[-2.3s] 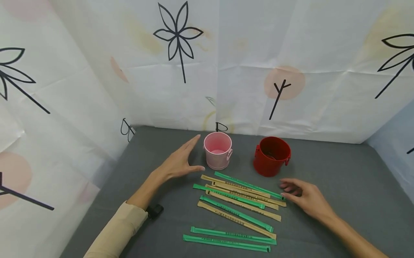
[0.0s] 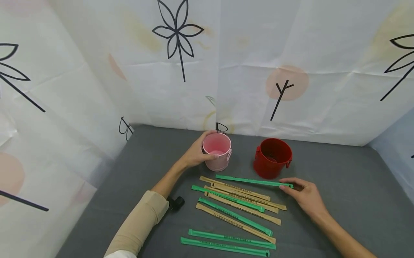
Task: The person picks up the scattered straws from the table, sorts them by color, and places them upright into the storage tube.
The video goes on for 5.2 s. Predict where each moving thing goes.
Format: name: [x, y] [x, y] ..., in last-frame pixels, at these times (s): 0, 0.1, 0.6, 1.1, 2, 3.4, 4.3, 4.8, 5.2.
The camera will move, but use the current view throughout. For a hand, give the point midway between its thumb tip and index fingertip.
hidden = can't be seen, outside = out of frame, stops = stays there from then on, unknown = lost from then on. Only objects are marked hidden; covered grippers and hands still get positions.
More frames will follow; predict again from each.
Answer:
green paper-wrapped straw: [254, 181] [254, 180] [255, 179] [259, 172] [261, 149] [237, 144] [234, 144] stops
right hand: [280, 184] [280, 183] [282, 180] [289, 173] [294, 149] [255, 136] [247, 139] [256, 149] [260, 163]

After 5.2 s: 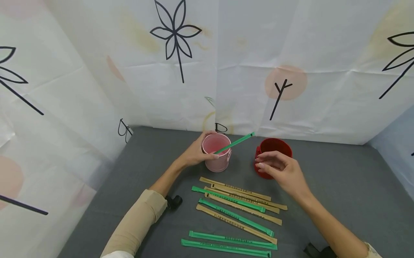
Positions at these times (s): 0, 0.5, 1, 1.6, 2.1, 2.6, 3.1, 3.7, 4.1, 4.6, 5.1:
green paper-wrapped straw: [228, 199] [228, 199] [228, 199] [228, 199] [228, 199] [229, 199] [228, 200] [233, 198] [237, 194] [242, 188] [248, 175]
right hand: [259, 163] [263, 181] [262, 197] [258, 207] [253, 210] [254, 210] [256, 211] [257, 206] [262, 199] [267, 189] [276, 176]

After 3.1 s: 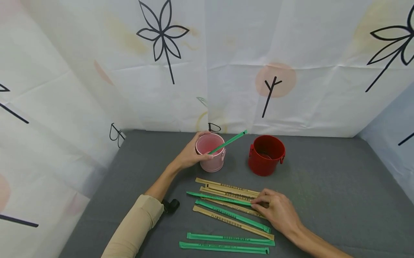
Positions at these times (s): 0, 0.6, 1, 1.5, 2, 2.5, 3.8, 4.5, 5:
green paper-wrapped straw: [223, 199] [228, 197] [232, 193] [237, 187] [241, 174] [245, 159] [237, 145] [226, 144] [224, 145]
right hand: [251, 208] [252, 204] [257, 197] [261, 186] [269, 173] [273, 157] [257, 139] [238, 140] [235, 141]

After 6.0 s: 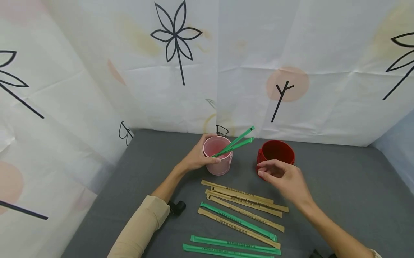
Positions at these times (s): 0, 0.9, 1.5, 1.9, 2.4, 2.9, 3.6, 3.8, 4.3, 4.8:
green paper-wrapped straw: [239, 219] [239, 219] [239, 219] [239, 219] [238, 219] [239, 219] [243, 204] [248, 199] [253, 180] [252, 159]
right hand: [259, 172] [258, 206] [254, 223] [251, 228] [250, 229] [253, 226] [258, 208] [262, 202] [270, 184] [267, 163]

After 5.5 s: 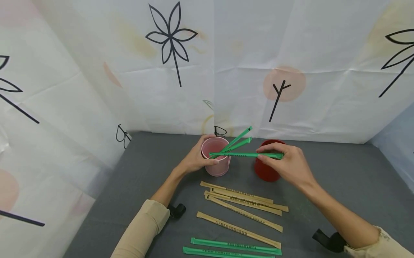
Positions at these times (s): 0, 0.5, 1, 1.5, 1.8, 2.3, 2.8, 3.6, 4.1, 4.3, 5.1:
green paper-wrapped straw: [246, 155] [242, 150] [235, 147] stops
right hand: [259, 156] [254, 149] [245, 144] [238, 146] [240, 149] [248, 162] [253, 178] [249, 216] [245, 238] [245, 244] [243, 247]

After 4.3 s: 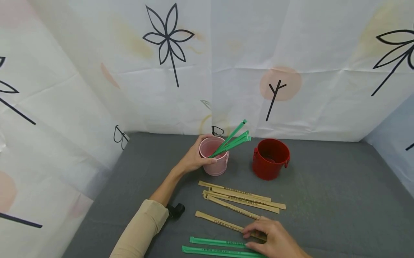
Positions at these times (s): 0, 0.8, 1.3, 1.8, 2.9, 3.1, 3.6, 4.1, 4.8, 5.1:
green paper-wrapped straw: [234, 244] [234, 242] [232, 243] [233, 236] [242, 205] [246, 196] [248, 177] [248, 161] [242, 157] [246, 155]
right hand: [243, 241] [241, 245] [241, 244] [242, 239] [253, 210] [257, 204] [263, 184] [260, 167] [254, 159] [255, 156]

